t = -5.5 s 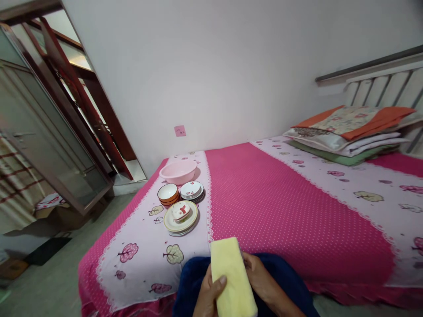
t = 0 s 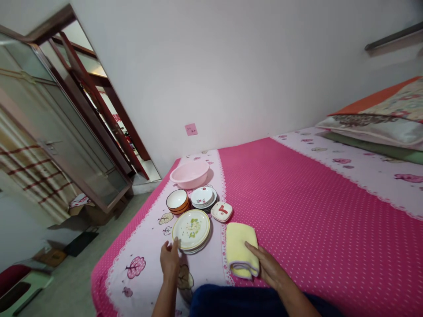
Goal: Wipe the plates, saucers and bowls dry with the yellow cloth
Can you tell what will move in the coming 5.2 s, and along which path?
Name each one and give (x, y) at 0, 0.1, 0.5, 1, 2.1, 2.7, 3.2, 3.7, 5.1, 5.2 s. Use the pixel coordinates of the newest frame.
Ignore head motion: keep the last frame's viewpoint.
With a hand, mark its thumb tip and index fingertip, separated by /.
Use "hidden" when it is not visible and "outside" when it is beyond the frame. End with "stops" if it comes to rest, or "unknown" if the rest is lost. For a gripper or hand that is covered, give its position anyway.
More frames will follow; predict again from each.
yellow cloth: (242, 249) (243, 249) (243, 248) (243, 248) (240, 242) (240, 214) (241, 191) (237, 198) (223, 214) (225, 221)
yellow-rimmed floral plate: (192, 229) (191, 229) (190, 230) (188, 232) (214, 200) (217, 206) (215, 207) (226, 211) (234, 214) (231, 214)

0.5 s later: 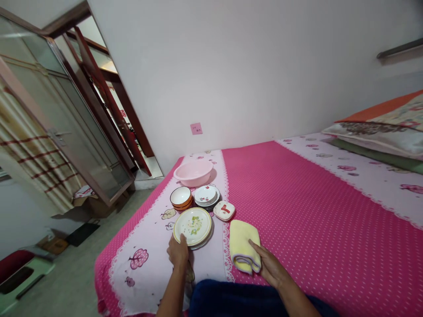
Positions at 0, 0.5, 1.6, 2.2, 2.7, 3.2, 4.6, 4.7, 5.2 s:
yellow cloth: (245, 246) (245, 245) (242, 240) (244, 213) (246, 190) (241, 197) (227, 212) (229, 219) (248, 196)
yellow-rimmed floral plate: (192, 226) (190, 227) (217, 198) (220, 204) (219, 204) (230, 209) (237, 212) (235, 212) (232, 211)
left hand: (181, 234)/(178, 233) (178, 235)/(180, 233) (202, 201)/(206, 192) (201, 205)/(207, 196) (200, 206)/(206, 196) (212, 205)/(222, 197) (215, 202)/(228, 200) (215, 203)/(230, 200) (210, 204)/(223, 198)

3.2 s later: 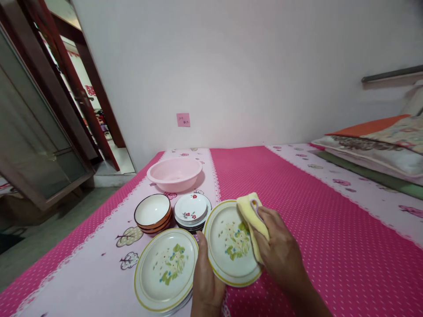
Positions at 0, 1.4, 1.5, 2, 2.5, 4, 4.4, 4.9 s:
yellow cloth: (253, 224) (232, 253) (236, 268) (264, 224) (283, 212) (248, 216) (239, 276) (289, 230)
yellow-rimmed floral plate: (234, 243) (250, 255) (244, 251) (239, 251) (240, 251) (258, 261) (253, 256) (239, 248)
left hand: (203, 233)/(221, 221) (209, 230)/(234, 229) (209, 231)/(236, 228) (200, 231)/(225, 225) (199, 231)/(224, 225) (220, 234)/(240, 225) (222, 234)/(245, 233) (210, 236)/(223, 230)
right hand: (258, 227)/(251, 209) (244, 263)/(225, 263) (245, 275)/(234, 285) (287, 234)/(269, 227) (302, 225)/(287, 210) (259, 237)/(242, 217) (263, 286)/(241, 289) (298, 220)/(289, 219)

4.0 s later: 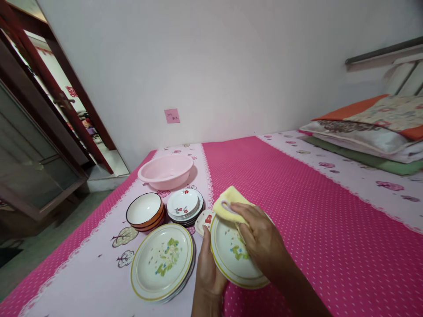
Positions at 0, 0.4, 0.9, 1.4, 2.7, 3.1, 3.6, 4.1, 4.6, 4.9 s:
yellow cloth: (233, 206) (225, 261) (270, 215) (276, 251) (220, 221) (220, 227) (250, 222) (239, 210) (211, 247) (237, 242)
yellow-rimmed floral plate: (243, 246) (238, 242) (226, 236) (233, 231) (212, 233) (215, 234) (218, 234) (231, 247) (215, 236) (201, 236)
left hand: (209, 225)/(226, 215) (210, 225)/(230, 222) (200, 228)/(211, 221) (207, 224)/(217, 215) (197, 240)/(203, 222) unknown
right hand: (243, 224)/(227, 208) (246, 267)/(226, 272) (277, 205)/(271, 205) (249, 215)/(247, 212) (228, 244)/(212, 230) (218, 239)/(205, 227) (257, 216)/(242, 208) (235, 224)/(218, 214) (212, 261)/(205, 271) (233, 258)/(239, 280)

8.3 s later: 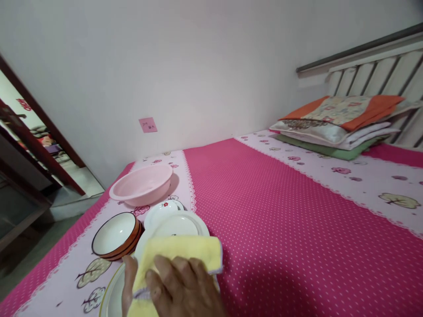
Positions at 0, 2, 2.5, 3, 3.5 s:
yellow cloth: (175, 260) (298, 195) (291, 196) (288, 196) hidden
yellow-rimmed floral plate: hidden (228, 196) (219, 204) (217, 204) (221, 205)
right hand: (154, 289)/(151, 272) (318, 192)/(306, 185) (307, 192)/(298, 185) (303, 191)/(293, 184) unknown

